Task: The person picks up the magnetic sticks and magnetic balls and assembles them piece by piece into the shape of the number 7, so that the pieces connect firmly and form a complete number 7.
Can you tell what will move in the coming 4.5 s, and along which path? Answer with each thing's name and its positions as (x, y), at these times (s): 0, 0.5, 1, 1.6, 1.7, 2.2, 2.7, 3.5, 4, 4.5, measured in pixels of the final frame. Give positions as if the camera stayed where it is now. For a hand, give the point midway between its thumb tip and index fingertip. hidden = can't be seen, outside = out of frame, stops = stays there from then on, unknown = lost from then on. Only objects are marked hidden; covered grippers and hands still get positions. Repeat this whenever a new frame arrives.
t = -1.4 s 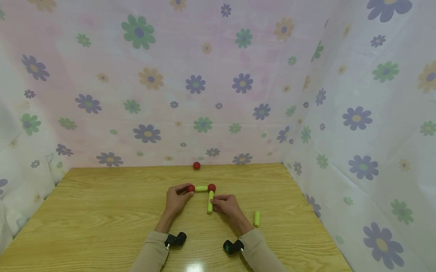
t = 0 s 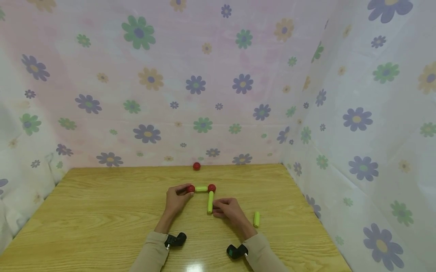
short yellow-green magnetic stick: (257, 219) (257, 219) (257, 219) (257, 219) (257, 219) (257, 219) (255, 220) (254, 220) (253, 219) (247, 223)
right hand: (217, 203) (218, 206) (220, 209) (225, 218) (227, 218) (248, 205) (260, 211) (258, 218) (256, 219) (250, 224)

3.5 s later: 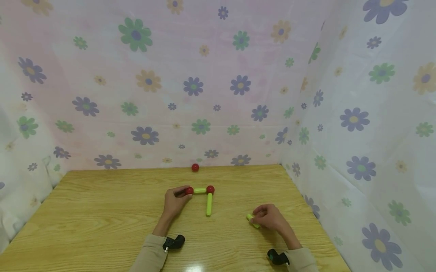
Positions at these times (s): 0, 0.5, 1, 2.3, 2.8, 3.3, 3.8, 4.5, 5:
short yellow-green magnetic stick: (253, 221) (252, 220) (246, 224) (213, 230) (212, 230) (210, 226) (209, 225) (209, 223) (206, 221)
right hand: (257, 219) (255, 220) (249, 225) (216, 228) (216, 228) (214, 224) (213, 222) (213, 219) (210, 218)

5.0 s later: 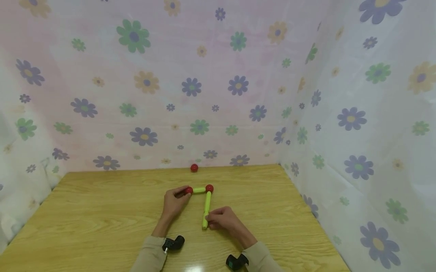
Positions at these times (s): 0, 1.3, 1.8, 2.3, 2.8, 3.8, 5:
red magnetic ball: (194, 168) (194, 168) (194, 168) (194, 168) (194, 168) (194, 168) (181, 173)
left hand: (193, 191) (192, 191) (191, 190) (188, 184) (184, 174) (199, 166) (187, 174)

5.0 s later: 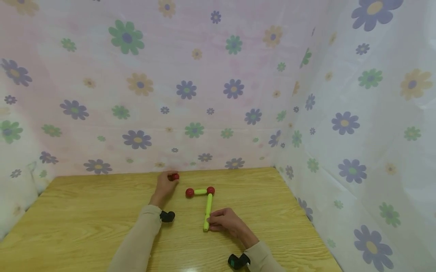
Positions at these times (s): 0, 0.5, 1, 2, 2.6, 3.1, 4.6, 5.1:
short yellow-green magnetic stick: (206, 224) (206, 224) (206, 223) (201, 215) stops
red magnetic ball: (175, 177) (168, 183) (166, 195) (183, 221) (192, 227) (194, 226) stops
left hand: (182, 177) (175, 183) (171, 195) (190, 221) (199, 228) (200, 228) (202, 227) (203, 227)
right hand: (211, 220) (211, 220) (210, 219) (206, 212) stops

